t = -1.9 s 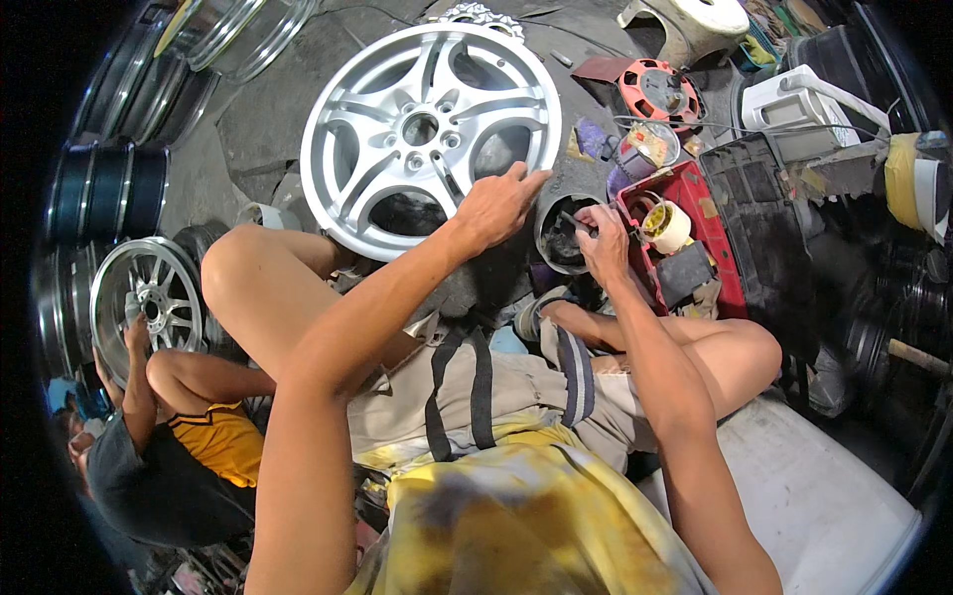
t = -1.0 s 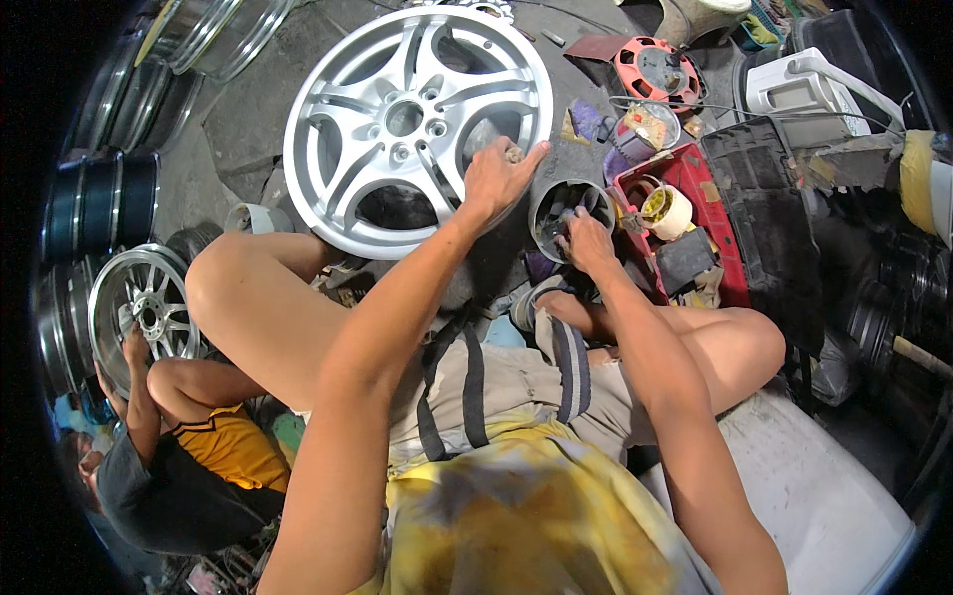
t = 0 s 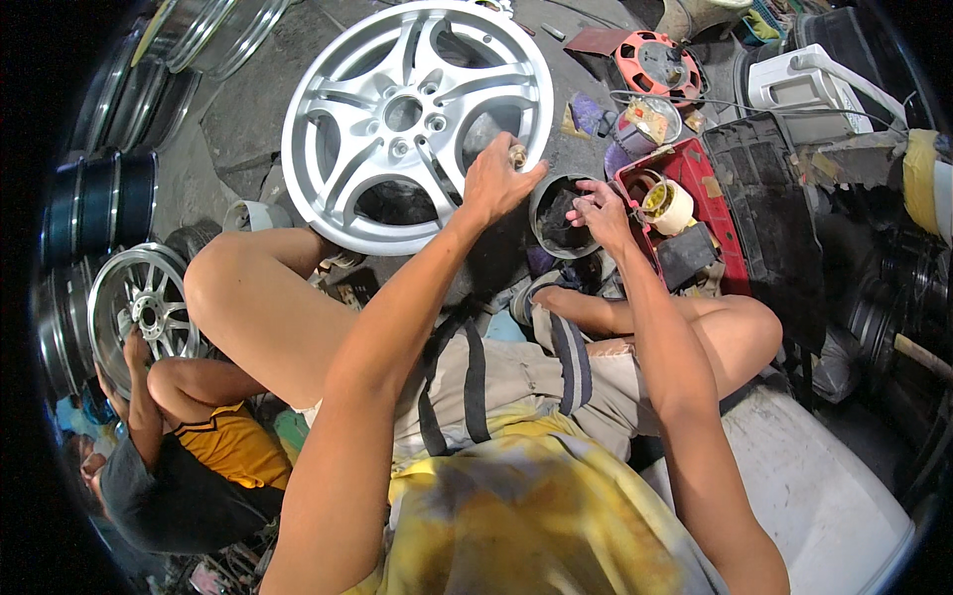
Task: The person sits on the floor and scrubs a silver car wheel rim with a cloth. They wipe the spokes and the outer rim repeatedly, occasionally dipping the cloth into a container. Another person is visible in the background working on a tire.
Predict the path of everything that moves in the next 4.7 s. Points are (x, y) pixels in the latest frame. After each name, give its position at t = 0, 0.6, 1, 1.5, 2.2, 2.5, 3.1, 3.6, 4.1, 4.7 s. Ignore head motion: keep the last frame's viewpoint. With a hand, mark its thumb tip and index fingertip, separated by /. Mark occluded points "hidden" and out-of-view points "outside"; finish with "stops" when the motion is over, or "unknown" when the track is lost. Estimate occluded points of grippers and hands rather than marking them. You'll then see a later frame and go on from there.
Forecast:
crumpled beige cloth: (517, 153) (517, 153) (505, 137) (505, 157) (510, 156) stops
small dark piece of sandpaper: (575, 208) (581, 198) (571, 166) (563, 149) (550, 166) (551, 166) (572, 153) stops
left hand: (546, 165)/(514, 151) (551, 160)/(514, 154) (533, 124)/(511, 138) (522, 142)/(509, 157) (526, 144)/(511, 159) stops
right hand: (579, 198)/(575, 195) (578, 183)/(578, 188) (561, 154)/(561, 155) (550, 140)/(548, 144) (552, 141)/(545, 139) (555, 137)/(545, 135) (557, 137)/(565, 150) stops

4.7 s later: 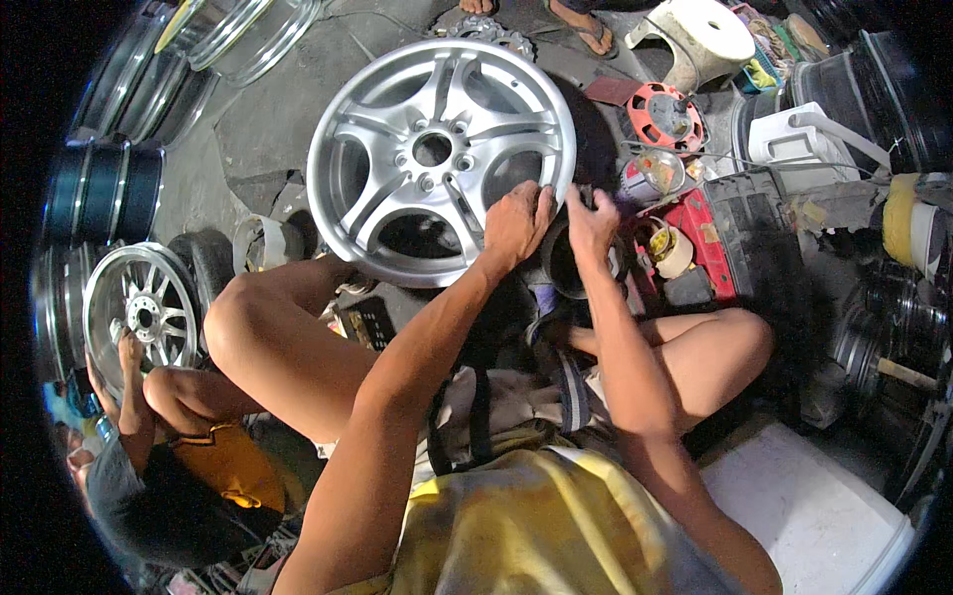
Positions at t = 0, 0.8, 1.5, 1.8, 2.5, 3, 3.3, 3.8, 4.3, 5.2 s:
crumpled beige cloth: (536, 198) (535, 200) (536, 198) (536, 198) (535, 199) (531, 202) (574, 144) hidden hidden hidden
small dark piece of sandpaper: (585, 196) (584, 190) (582, 196) (580, 196) (580, 191) (578, 185) (606, 202) (604, 207) (565, 209) (572, 196)
left hand: (550, 190)/(536, 199) (549, 189)/(533, 203) (549, 189)/(534, 201) (548, 191)/(533, 201) (548, 191)/(532, 201) (539, 160)/(529, 159) (574, 161)/(579, 139) (541, 256)/(542, 241) (510, 230)/(500, 228) (514, 234)/(513, 232)
right hand: (569, 185)/(578, 196) (570, 180)/(573, 196) (567, 184)/(571, 199) (566, 187)/(578, 204) (568, 184)/(567, 188) (587, 167)/(580, 168) (594, 201)/(605, 194) (594, 202)/(600, 200) (562, 209)/(565, 191) (562, 201)/(565, 184)

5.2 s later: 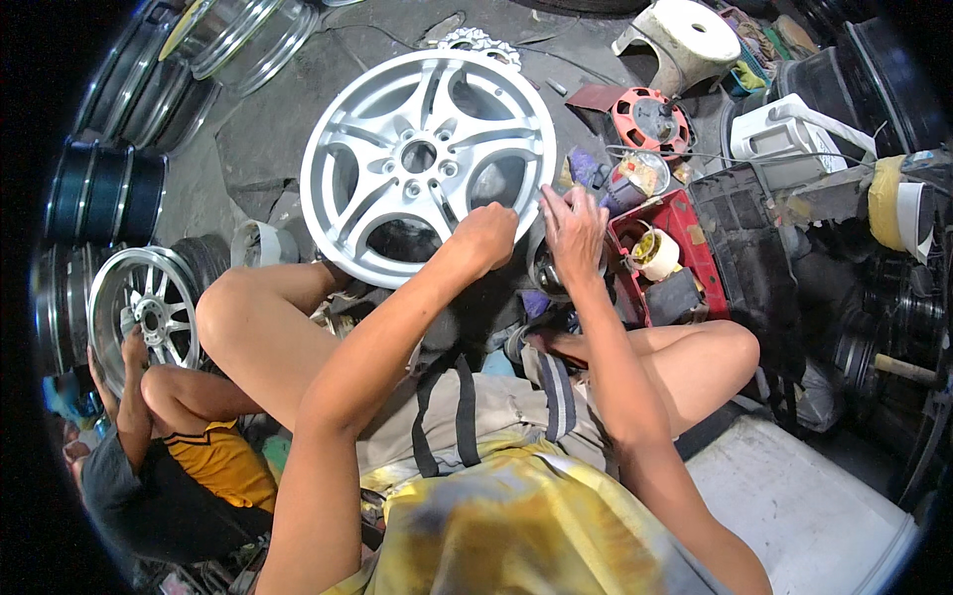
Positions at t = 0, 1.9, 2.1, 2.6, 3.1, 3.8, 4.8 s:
crumpled beige cloth: hidden (523, 237) (539, 200) (537, 180) (420, 287) (365, 290) hidden
small dark piece of sandpaper: (554, 201) (572, 257) (564, 256) (593, 220) (582, 244) (581, 207) (555, 198)
left hand: (497, 239)/(497, 237) (533, 214)/(519, 207) (544, 186)/(530, 182) (520, 206)/(545, 172) (426, 300)/(434, 261) (353, 273)/(367, 254) (409, 356)/(411, 356)
right hand: (544, 205)/(547, 188) (569, 269)/(575, 273) (563, 264)/(576, 252) (581, 215)/(597, 212) (576, 244)/(584, 242) (571, 211)/(578, 205) (566, 226)/(544, 202)

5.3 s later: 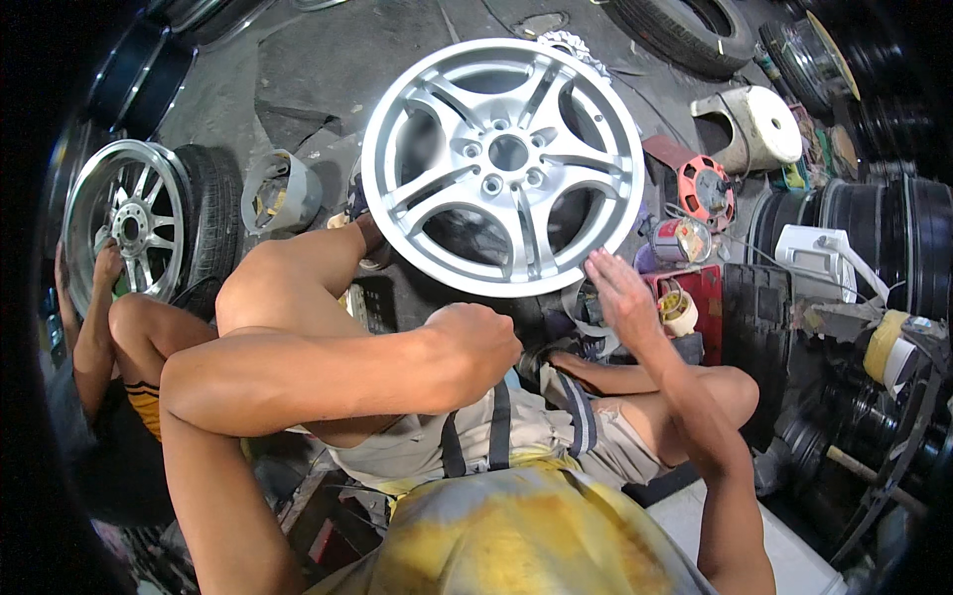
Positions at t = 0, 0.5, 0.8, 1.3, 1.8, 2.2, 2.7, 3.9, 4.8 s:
crumpled beige cloth: hidden hidden hidden (538, 226) (638, 215) (497, 305) (371, 187) (294, 171) (268, 167)
small dark piece of sandpaper: (597, 265) (613, 249) (615, 246) (584, 269) (642, 306) (621, 244) (473, 284) (369, 164) (527, 52)
left hand: (471, 368)/(466, 368) (461, 369)/(463, 366) (469, 349)/(467, 348) (537, 209)/(546, 205) (627, 231)/(637, 213) (461, 309)/(471, 297) (343, 164)/(368, 150) (272, 146)/(295, 124) (253, 191)/(248, 152)
right hand: (615, 273)/(601, 249) (615, 271)/(604, 245) (616, 269)/(606, 240) (590, 295)/(582, 266) (640, 324)/(634, 296) (630, 269)/(618, 244) (493, 316)/(478, 288) (363, 202)/(362, 175) (519, 71)/(517, 56)

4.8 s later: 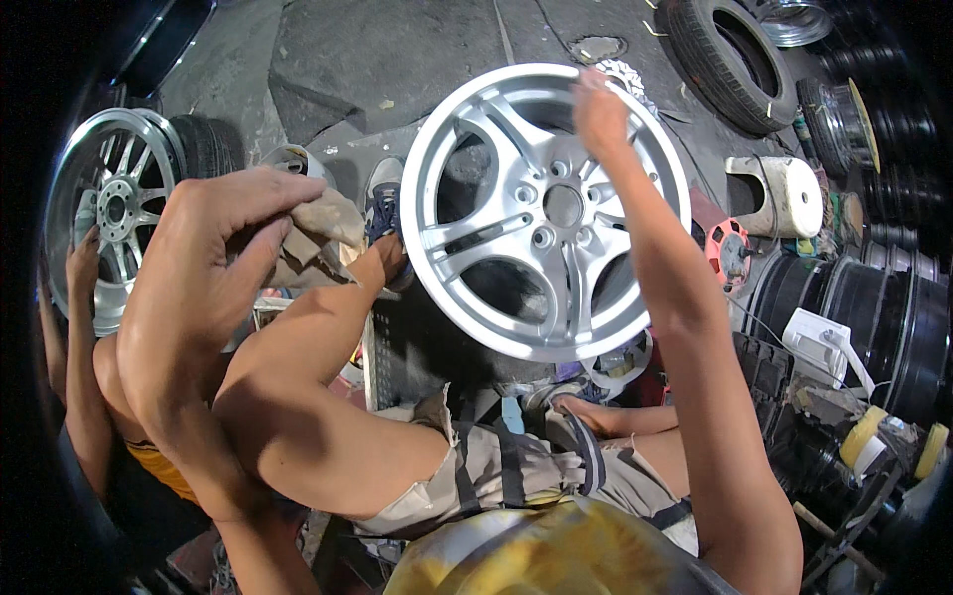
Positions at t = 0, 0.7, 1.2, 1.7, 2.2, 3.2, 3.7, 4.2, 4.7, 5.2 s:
crumpled beige cloth: (316, 238) (358, 215) (386, 215) (381, 243) (394, 239) (429, 280) (644, 298) (406, 242) (514, 61) (644, 296)
small dark piece of sandpaper: (590, 82) (685, 203) (480, 80) (684, 215) (538, 74) (574, 357) (706, 336) (708, 329) (719, 344) (712, 341)
left hand: (295, 274)/(283, 208) (375, 271)/(343, 171) (345, 230)/(380, 177) (336, 229)/(381, 184) (351, 222)/(386, 186) (396, 290)/(444, 255) (626, 326)/(646, 293) (399, 257)/(419, 241) (516, 67)/(522, 64) (618, 305)/(643, 308)
right hand: (577, 101)/(577, 84) (673, 213)/(676, 191) (490, 95)/(482, 84) (675, 225)/(677, 204) (543, 92)/(543, 72) (576, 378)/(573, 357) (709, 338)/(704, 323) (710, 338)/(706, 321) (715, 357)/(713, 345) (715, 348)/(711, 337)

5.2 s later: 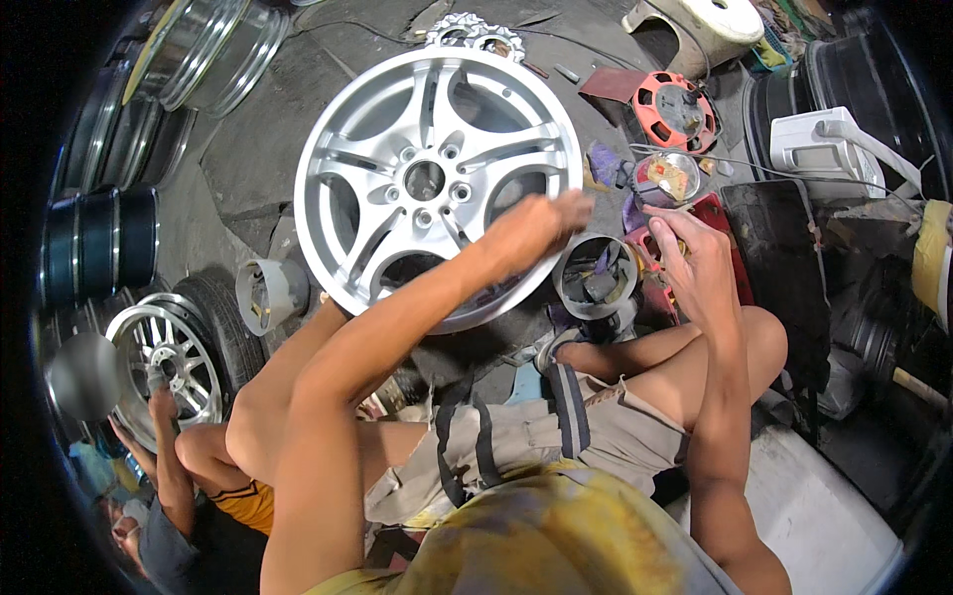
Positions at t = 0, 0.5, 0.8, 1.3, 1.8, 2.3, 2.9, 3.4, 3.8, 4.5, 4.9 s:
silver five-spoke alloy wheel rim: (429, 183) (429, 183) (429, 183) (429, 183) (429, 183) (429, 183) (433, 177) (451, 202) (447, 206) stops
crumpled beige cloth: (575, 208) (389, 327) (549, 262) (555, 229) (540, 283) (379, 201) (372, 230) (446, 283) hidden hidden hidden
small dark piece of sandpaper: (655, 217) (633, 217) (631, 214) (637, 218) (638, 220) (615, 238) (572, 241) (621, 146) (600, 181) (430, 227) (424, 226)
left hand: (552, 233)/(583, 221) (383, 335)/(400, 317) (533, 275)/(545, 249) (550, 244)/(556, 236) (523, 269)/(536, 265) (387, 231)/(390, 206) (384, 212)/(373, 223) (460, 291)/(455, 292) (425, 273)/(420, 229) (433, 401)/(431, 398) (451, 443)/(450, 436)
right hand: (660, 224)/(655, 213) (630, 221)/(627, 215) (627, 221)/(626, 215) (637, 221)/(635, 215) (631, 224)/(632, 227) (600, 241)/(616, 239) (559, 243)/(558, 239) (604, 146)/(618, 137) (581, 184)/(597, 177) (428, 236)/(431, 231) (424, 234)/(430, 228)

